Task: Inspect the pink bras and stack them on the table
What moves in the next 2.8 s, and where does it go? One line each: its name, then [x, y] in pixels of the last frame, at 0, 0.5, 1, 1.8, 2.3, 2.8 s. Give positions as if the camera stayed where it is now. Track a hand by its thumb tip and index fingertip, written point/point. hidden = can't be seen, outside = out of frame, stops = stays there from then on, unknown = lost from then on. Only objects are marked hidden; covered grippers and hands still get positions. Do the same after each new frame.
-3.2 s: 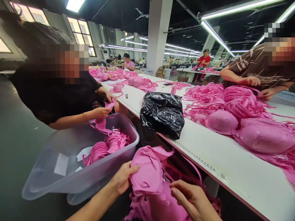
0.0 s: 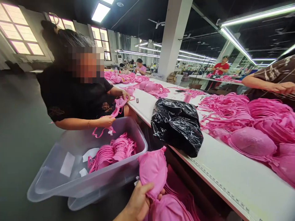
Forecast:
pink lace bra: [153, 172] [162, 188] [159, 199] [142, 179] [135, 181] [136, 182]
left hand: [155, 181]/[154, 178] [154, 196]/[144, 212] [155, 175]/[160, 180] [137, 154]/[135, 163] [128, 159]/[130, 162] [131, 171]/[129, 167]

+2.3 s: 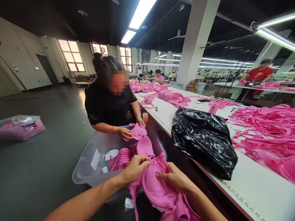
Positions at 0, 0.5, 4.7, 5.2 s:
pink lace bra: [158, 185] [159, 187] [153, 190] outside
left hand: [151, 162]/[153, 166] [154, 175]/[152, 171] [148, 169]/[146, 166] unknown
right hand: [156, 173]/[158, 173] [154, 170]/[155, 170] outside/[182, 187] unknown

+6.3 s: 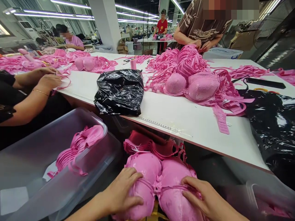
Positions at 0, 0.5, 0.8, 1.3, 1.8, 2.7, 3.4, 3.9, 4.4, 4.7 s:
pink lace bra: [158, 195] [160, 197] [137, 164] [145, 166] [175, 107] [178, 110] stops
pink lace bra: [160, 166] [160, 166] [160, 166] [160, 166] [160, 166] [159, 176] [170, 181] [156, 183] [156, 178] [158, 179]
left hand: [140, 204]/[144, 181] [159, 189]/[159, 164] [142, 154]/[146, 164] [111, 159]/[114, 146] [152, 104]/[152, 105] [131, 172]/[142, 166] [126, 168]/[136, 164] [144, 196]/[141, 183] [137, 174]/[136, 180] [138, 175]/[138, 179]
right hand: [183, 192]/[181, 192] [162, 167]/[158, 172] [180, 141]/[171, 135] [184, 199]/[167, 175] [207, 105]/[206, 98] [184, 198]/[171, 186] [189, 172]/[183, 172] [158, 170]/[158, 170] [155, 172]/[155, 165] [153, 172]/[151, 172]

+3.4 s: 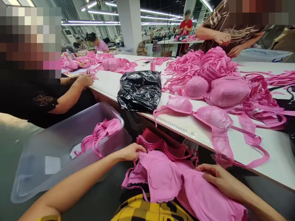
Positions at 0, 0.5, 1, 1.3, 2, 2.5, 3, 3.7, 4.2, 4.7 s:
pink lace bra: [180, 180] [165, 179] [167, 174] [168, 175] [171, 175] [172, 173] [172, 173] [170, 179] stops
left hand: [139, 158]/[148, 157] [154, 187]/[151, 175] [149, 165]/[148, 171] [150, 167]/[149, 170] [153, 171]/[150, 171] [152, 175]/[149, 173] [154, 172]/[149, 170] [151, 166]/[149, 175] [161, 175]/[159, 176] unknown
right hand: [202, 176]/[195, 175] [169, 167]/[169, 167] [167, 168]/[166, 161] [164, 167]/[162, 167] [163, 168]/[161, 171] [156, 173]/[152, 173] [153, 170]/[152, 173] [165, 170]/[167, 169] [163, 167]/[165, 166] [164, 175]/[167, 173]

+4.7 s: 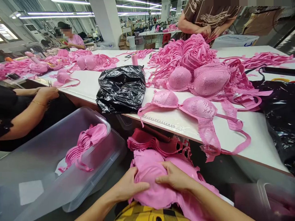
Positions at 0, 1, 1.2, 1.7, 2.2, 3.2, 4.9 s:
pink lace bra: [165, 182] [166, 185] [166, 186] [167, 188] [175, 189] [179, 182] [170, 170]
right hand: [155, 181]/[158, 177] [159, 184]/[163, 182] [160, 185]/[161, 180] [159, 181]/[160, 177] [210, 192]/[207, 190] [210, 199]/[209, 206] unknown

